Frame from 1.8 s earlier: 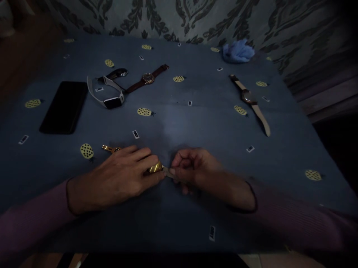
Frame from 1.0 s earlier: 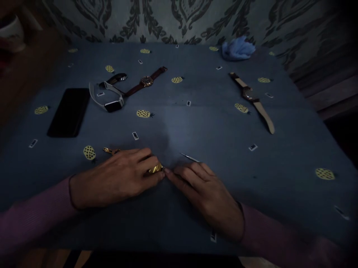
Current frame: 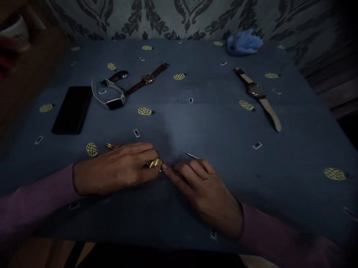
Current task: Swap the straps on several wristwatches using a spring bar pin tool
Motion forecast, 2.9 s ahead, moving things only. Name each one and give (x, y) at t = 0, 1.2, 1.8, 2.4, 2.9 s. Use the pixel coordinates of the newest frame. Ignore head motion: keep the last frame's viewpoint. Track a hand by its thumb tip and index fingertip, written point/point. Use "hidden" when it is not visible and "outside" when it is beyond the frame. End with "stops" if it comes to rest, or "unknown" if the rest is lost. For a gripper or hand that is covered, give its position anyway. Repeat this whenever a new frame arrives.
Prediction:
gold watch with tan strap: (156, 164) (156, 164) (157, 166) (157, 171) (158, 173)
right hand: (179, 180)/(161, 168) (176, 176)/(160, 165) (178, 173)/(166, 173) (175, 171)/(168, 174) (175, 173)/(167, 178)

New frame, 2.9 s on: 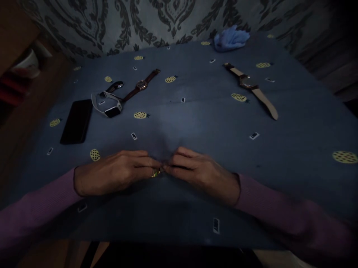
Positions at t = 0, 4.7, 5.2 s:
right hand: (171, 170)/(166, 175) (172, 171)/(172, 181) (172, 170)/(172, 179)

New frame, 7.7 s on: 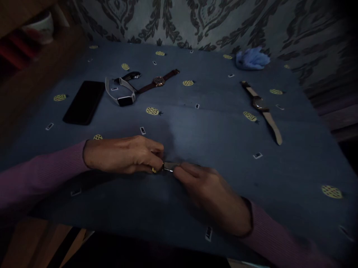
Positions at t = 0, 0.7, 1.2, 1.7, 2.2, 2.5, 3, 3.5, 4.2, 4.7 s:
gold watch with tan strap: (156, 168) (157, 168) (157, 168) (157, 163) (156, 158) (156, 158) (157, 157) (157, 158) (157, 160) (157, 162)
thin metal spring bar tool: (171, 171) (171, 171) (176, 178) (201, 144) (201, 150) (197, 143) (171, 152) (170, 153) (170, 158) (170, 159)
left hand: (156, 168)/(152, 177) (156, 165)/(155, 178) (156, 168)/(157, 175) (154, 166)/(158, 165) (157, 162)/(159, 160) (156, 162)/(159, 160) (156, 162)/(159, 160) (156, 162)/(159, 161) (157, 164)/(161, 163) (157, 166)/(161, 167)
right hand: (189, 174)/(178, 186) (185, 171)/(179, 186) (189, 180)/(184, 196) (197, 158)/(191, 153) (197, 157)/(194, 162) (193, 154)/(189, 155) (175, 160)/(165, 155) (175, 160)/(160, 156) (175, 163)/(164, 161) (173, 164)/(162, 164)

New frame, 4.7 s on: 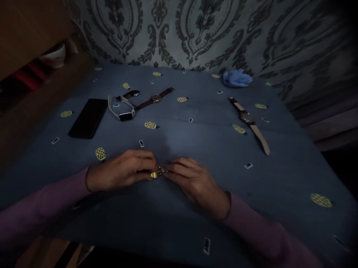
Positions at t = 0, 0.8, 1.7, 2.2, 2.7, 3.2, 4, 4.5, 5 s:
gold watch with tan strap: (155, 173) (157, 171) (166, 170) (219, 144) (240, 126) (243, 125) (235, 123) stops
thin metal spring bar tool: (167, 170) (191, 154) hidden hidden hidden hidden hidden hidden hidden
left hand: (155, 177)/(159, 179) (157, 177)/(160, 183) (165, 174)/(174, 181) (232, 151)/(225, 152) (247, 124)/(242, 127) (239, 119)/(244, 125) (229, 123)/(235, 117) (234, 126)/(240, 120) (226, 126)/(225, 125)
right hand: (170, 176)/(160, 175) (183, 172)/(184, 167) (190, 173)/(186, 176) (250, 156)/(245, 160) (257, 142)/(249, 140) (258, 138)/(254, 136) (255, 146)/(253, 145) (260, 142)/(251, 143) (270, 143)/(258, 142)

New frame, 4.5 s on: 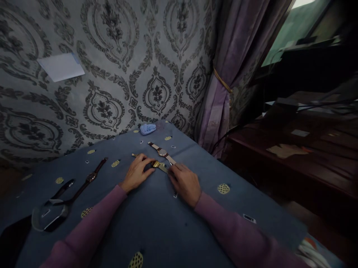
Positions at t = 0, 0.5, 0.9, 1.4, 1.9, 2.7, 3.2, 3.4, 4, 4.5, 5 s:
thin metal spring bar tool: hidden hidden (147, 203) (115, 225) (118, 218) (126, 201) (127, 204) (127, 206) (128, 211) stops
round watch with brown leather strap: (92, 177) (92, 177) (92, 177) (92, 177) (93, 175) (106, 216) (108, 239) (111, 235) (106, 230) (105, 247) (103, 241)
left hand: (153, 168)/(156, 161) (147, 173)/(147, 172) (116, 221)/(116, 227) (67, 200)/(70, 200) (96, 178)/(94, 172) (97, 233)/(114, 216) (104, 249)/(119, 243) (108, 246)/(118, 240) (104, 244)/(110, 224) (109, 251)/(115, 227) (108, 242)/(115, 239)
right hand: (171, 172)/(169, 174) (168, 174)/(167, 175) (150, 215)/(151, 220) (109, 229)/(108, 235) (112, 222)/(111, 219) (115, 206)/(119, 206) (109, 220)/(114, 225) (107, 220)/(118, 221) (110, 221)/(118, 219) (109, 233)/(111, 227) (112, 219)/(122, 212)

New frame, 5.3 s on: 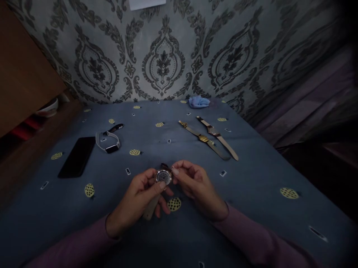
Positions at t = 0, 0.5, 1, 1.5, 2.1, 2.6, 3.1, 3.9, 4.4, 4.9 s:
round watch with brown leather strap: (163, 177) (165, 180) (151, 169) (161, 173) (146, 142) (146, 128) stops
smartwatch with light gray band: (112, 149) (112, 149) (112, 149) (112, 149) (110, 140) (109, 142) (154, 176) (168, 185) (169, 184) (173, 192)
left hand: (169, 179)/(169, 183) (170, 183)/(164, 189) (157, 168)/(155, 174) (159, 176)/(155, 179) (119, 144)/(121, 145) (106, 144)/(105, 155) (142, 186)/(149, 184) (177, 190)/(174, 196) (177, 189)/(180, 191) (186, 216)/(184, 208)
right hand: (172, 167)/(172, 171) (177, 162)/(184, 171) (173, 160)/(175, 164) (172, 162)/(164, 167) (158, 135)/(157, 140) (154, 124)/(156, 126) (151, 162)/(154, 168) (179, 167)/(166, 173) (176, 160)/(169, 168) (178, 161)/(172, 173)

